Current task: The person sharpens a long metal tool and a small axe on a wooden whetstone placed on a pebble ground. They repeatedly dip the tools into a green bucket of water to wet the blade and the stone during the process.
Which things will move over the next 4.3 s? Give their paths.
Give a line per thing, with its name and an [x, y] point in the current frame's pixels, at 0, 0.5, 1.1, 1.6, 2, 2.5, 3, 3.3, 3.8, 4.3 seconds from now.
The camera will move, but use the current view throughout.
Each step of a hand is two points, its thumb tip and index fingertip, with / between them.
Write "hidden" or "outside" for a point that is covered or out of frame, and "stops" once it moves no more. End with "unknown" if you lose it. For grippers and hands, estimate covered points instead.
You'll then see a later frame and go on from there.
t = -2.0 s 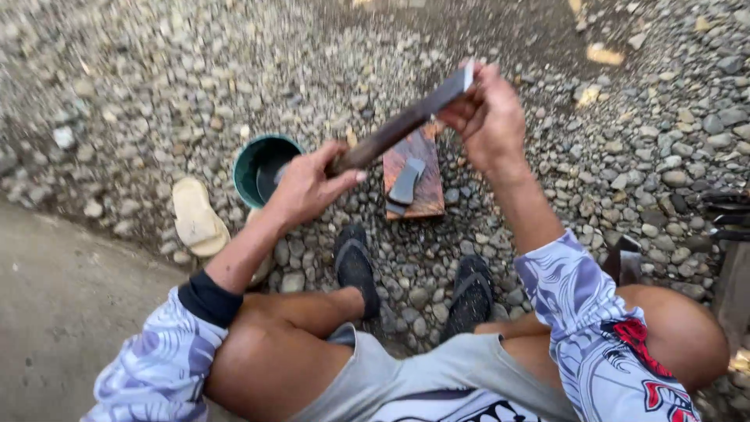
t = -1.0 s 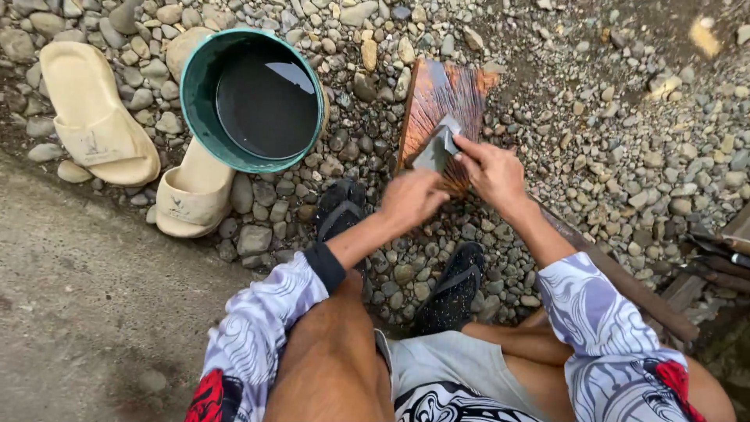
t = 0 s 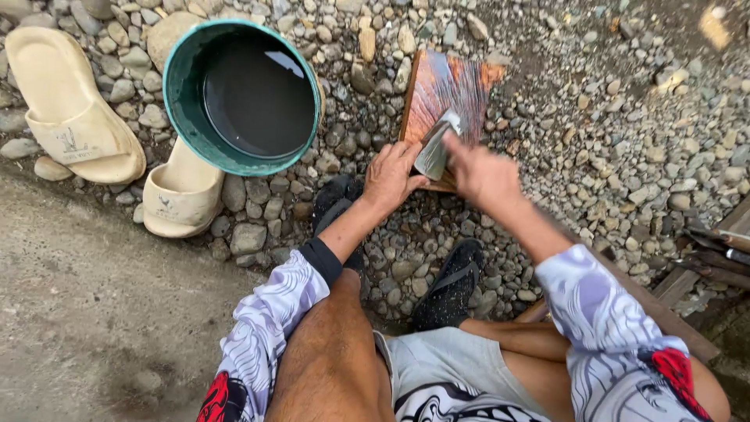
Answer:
long chisel with a dark wooden handle: [604, 265] [606, 282] [569, 160] [514, 131] [446, 157] [448, 166] stops
left hand: [423, 183]/[418, 145] [423, 181]/[419, 142] [445, 168]/[428, 112] [496, 145]/[505, 113] [460, 156]/[470, 123] [449, 180]/[449, 145] stops
right hand: [453, 169]/[441, 146] [444, 175]/[435, 151] [545, 41]/[544, 14] outside [565, 66]/[552, 46] [566, 76]/[625, 33] [557, 85]/[613, 42] [559, 84]/[613, 41] [558, 87]/[602, 49] [563, 86]/[615, 48]

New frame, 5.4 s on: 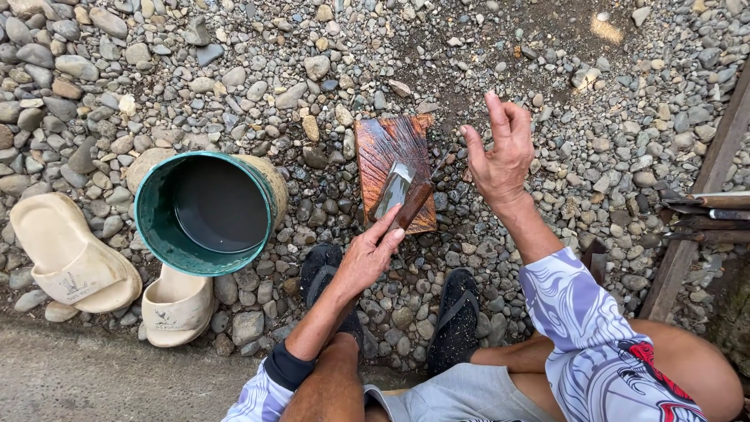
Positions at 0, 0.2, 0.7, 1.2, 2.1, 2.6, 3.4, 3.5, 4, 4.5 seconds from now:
long chisel with a dark wooden handle: [398, 220] [399, 221] [398, 222] [394, 229] [395, 191] [515, 242] [474, 243] [482, 255] [474, 244] [481, 258]
left hand: [400, 232]/[397, 204] [401, 232]/[399, 204] [400, 232]/[397, 204] [389, 230]/[400, 229] [406, 217]/[385, 189] [406, 227]/[387, 186] [399, 235]/[389, 193] stops
right hand: [463, 128]/[489, 91] [461, 130]/[484, 94] [459, 133]/[478, 99] [483, 120]/[450, 129] [421, 163]/[415, 145] [459, 136]/[462, 94] [426, 207]/[415, 179] [434, 217]/[419, 191] [427, 203]/[411, 178] [431, 213]/[415, 187]

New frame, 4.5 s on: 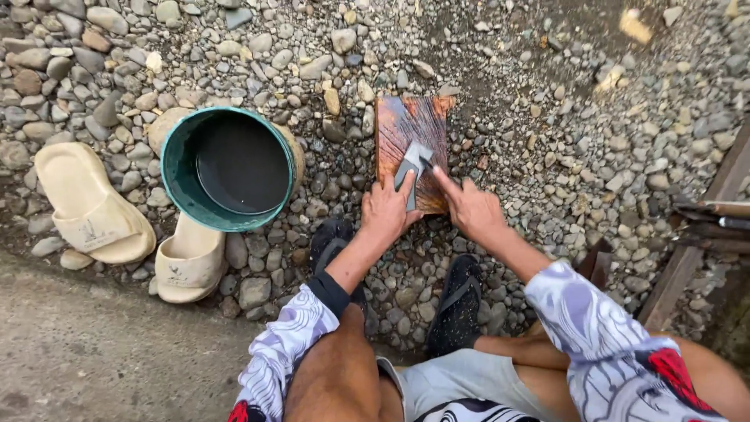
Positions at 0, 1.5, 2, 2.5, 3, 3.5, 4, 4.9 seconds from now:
long chisel with a dark wooden handle: [495, 238] [477, 214] [532, 103] [516, 127] [479, 245] [465, 257] [459, 270] [474, 261]
left hand: [417, 212]/[409, 168] [418, 214]/[414, 173] [490, 136]/[483, 105] [438, 84]/[450, 71] [397, 204]/[399, 193] [463, 269]/[464, 244] [482, 273]/[475, 256] [491, 269]/[487, 238]
right hand: [448, 191]/[435, 164] [443, 176]/[434, 142] [710, 27]/outside outside outside [731, 193]/[728, 189] [727, 158]/outside [723, 158]/outside

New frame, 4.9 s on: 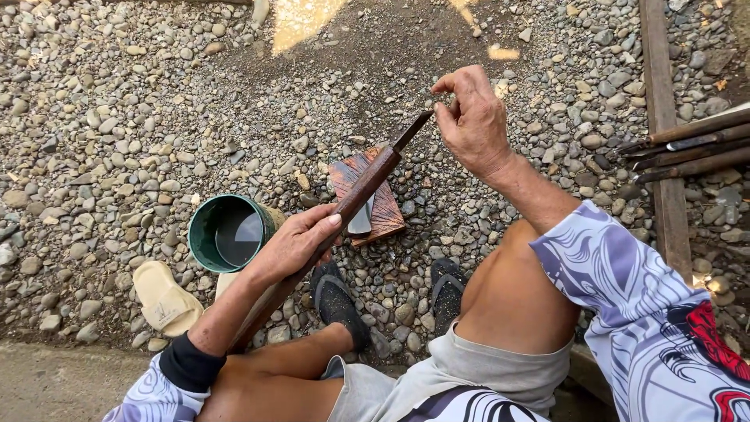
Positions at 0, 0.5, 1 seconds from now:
long chisel with a dark wooden handle: [334, 223] [256, 211] [443, 161]
left hand: [336, 220]/[349, 210] [278, 190]/[278, 182] unknown
right hand: [441, 105]/[439, 89] [449, 85]/[455, 55] [377, 125]/[377, 110]

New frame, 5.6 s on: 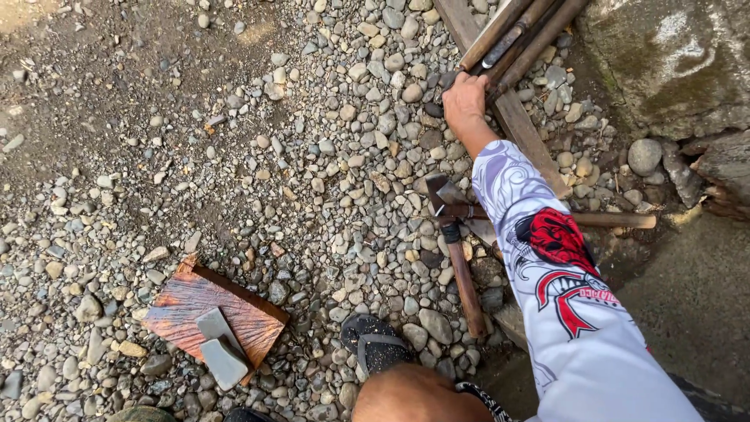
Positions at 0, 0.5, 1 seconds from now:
long tool with a brown wooden handle: [511, 47] [506, 57] [463, 164]
right hand: [456, 100]/[463, 93] [456, 135]/[457, 125] [382, 247]/[374, 256]

